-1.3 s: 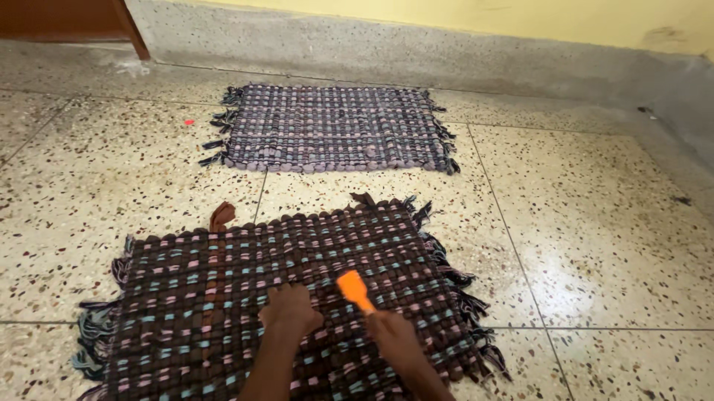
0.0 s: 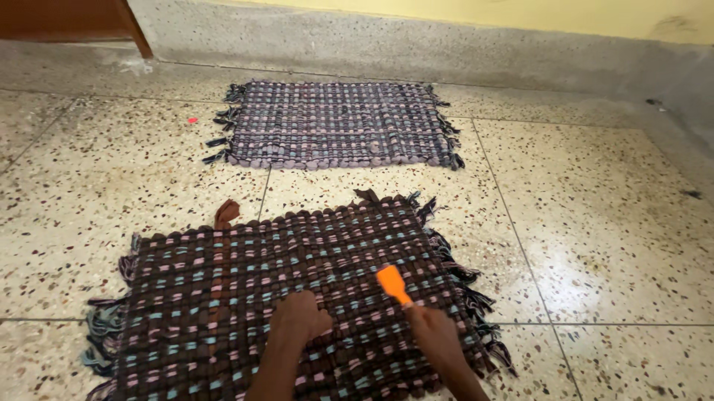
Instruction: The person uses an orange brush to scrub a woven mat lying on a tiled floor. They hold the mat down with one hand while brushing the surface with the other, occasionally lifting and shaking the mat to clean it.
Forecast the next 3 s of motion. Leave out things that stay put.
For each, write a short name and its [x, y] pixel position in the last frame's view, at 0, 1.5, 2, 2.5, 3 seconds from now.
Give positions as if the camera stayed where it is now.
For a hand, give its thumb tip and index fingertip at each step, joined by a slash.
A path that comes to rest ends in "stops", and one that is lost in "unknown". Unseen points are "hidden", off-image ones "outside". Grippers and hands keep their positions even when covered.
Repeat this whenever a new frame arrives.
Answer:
orange brush: [396, 287] [425, 291] [417, 293] [421, 291] [447, 289]
right hand: [410, 308]/[415, 330] [431, 311]/[436, 321] [427, 311]/[431, 320] [432, 310]/[434, 329] [451, 303]/[455, 318]

